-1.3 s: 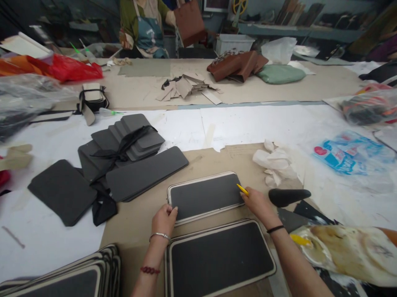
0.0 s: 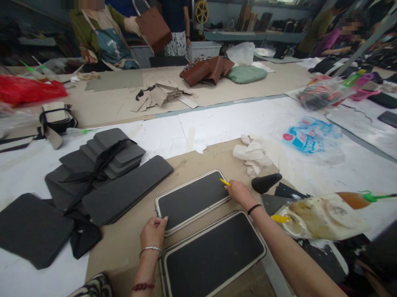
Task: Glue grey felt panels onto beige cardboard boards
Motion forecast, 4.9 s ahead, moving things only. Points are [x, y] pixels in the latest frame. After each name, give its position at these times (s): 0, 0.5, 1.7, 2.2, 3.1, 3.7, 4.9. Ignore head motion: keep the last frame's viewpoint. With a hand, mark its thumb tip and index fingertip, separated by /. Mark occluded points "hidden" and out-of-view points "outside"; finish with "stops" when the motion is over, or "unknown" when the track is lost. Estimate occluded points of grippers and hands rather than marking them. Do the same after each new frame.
yellow-handled glue brush: [227, 183] [233, 183] [230, 182] [232, 179] [272, 241] [276, 250] [276, 248]
grey felt panel: [193, 200] [194, 200] [192, 200] [194, 197] [201, 254] [215, 267] [217, 262]
beige cardboard board: [193, 202] [194, 202] [191, 201] [190, 199] [202, 275] [222, 285] [218, 271]
left hand: [165, 217]/[163, 226] [162, 218]/[157, 217] [159, 210]/[160, 216] [159, 210]/[158, 215] [144, 285]/[142, 277] [168, 294]/[163, 287] [163, 249]/[158, 241]
right hand: [227, 187]/[229, 188] [230, 186]/[231, 188] [223, 186]/[229, 190] [222, 185]/[230, 188] [253, 241]/[263, 250] [262, 251]/[266, 257] [255, 238]/[250, 240]

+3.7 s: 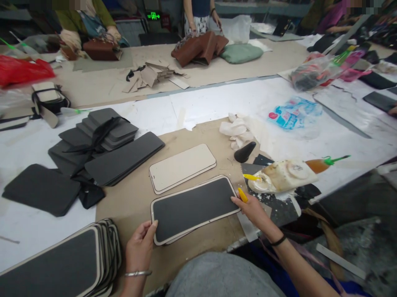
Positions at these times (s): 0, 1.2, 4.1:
yellow-handled glue brush: [244, 196] [234, 182] hidden
left hand: [158, 221]/[156, 222] [155, 197]/[152, 195] unknown
right hand: [233, 197]/[236, 202] [219, 176]/[219, 182] unknown

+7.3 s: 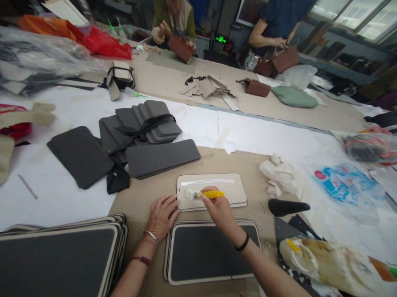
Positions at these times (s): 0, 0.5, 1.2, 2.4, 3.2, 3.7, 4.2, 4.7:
yellow-handled glue brush: [207, 195] [256, 194] [209, 203] [214, 188] [253, 189] [221, 185] [221, 181] [233, 200]
right hand: [204, 194]/[203, 193] [253, 193]/[253, 194] [206, 202]/[206, 201] [211, 189]/[210, 187] [250, 188]/[247, 188] [219, 185]/[218, 184] [216, 181]/[216, 181] [230, 199]/[229, 199]

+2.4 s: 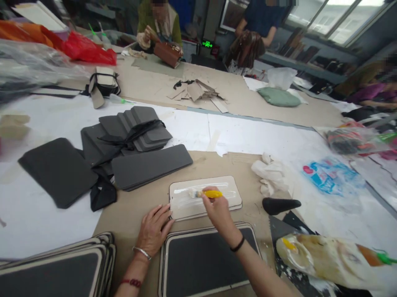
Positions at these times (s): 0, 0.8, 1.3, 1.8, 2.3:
yellow-handled glue brush: [207, 194] [246, 191] [214, 190] [213, 186] [227, 204]
right hand: [204, 195]/[203, 193] [243, 191]/[241, 190] [211, 190]/[211, 189] [209, 187]/[209, 186] [224, 204]/[223, 204]

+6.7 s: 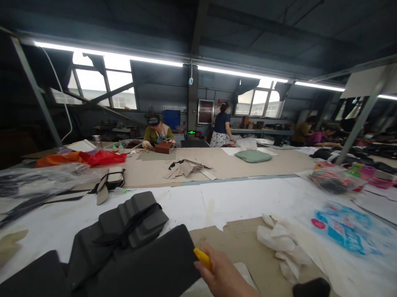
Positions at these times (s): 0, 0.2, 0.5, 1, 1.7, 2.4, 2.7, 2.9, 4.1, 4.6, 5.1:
yellow-handled glue brush: [204, 259] [240, 276] outside [257, 296] [254, 293] [255, 291] [255, 289] [254, 291] [258, 287] [255, 282] [245, 274]
grey felt panel: [155, 267] [174, 295] outside outside outside outside outside outside outside outside outside
beige cardboard board: [226, 283] [226, 283] [226, 283] [226, 283] [212, 293] [212, 296] outside outside outside outside outside
right hand: [198, 265]/[196, 265] [231, 280]/[230, 276] outside outside outside outside outside outside outside/[260, 294] [251, 289]/[253, 292] [238, 286]/[246, 291]

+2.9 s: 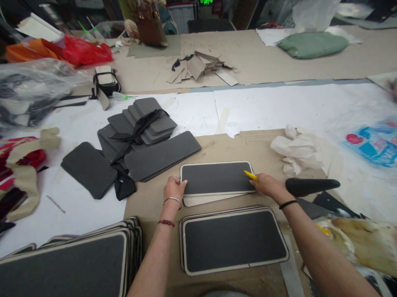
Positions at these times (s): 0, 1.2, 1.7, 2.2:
yellow-handled glue brush: [252, 177] [257, 176] [257, 173] [249, 168]
grey felt panel: [217, 178] [216, 180] [206, 183] [207, 182]
beige cardboard board: [217, 180] [217, 180] [206, 183] [206, 183]
left hand: [185, 181]/[180, 182] [188, 179]/[182, 182] [178, 184]/[174, 191] [177, 185]/[175, 190]
right hand: [251, 182]/[254, 183] [254, 182]/[257, 179] [252, 176]/[252, 178] [240, 174]/[247, 177]

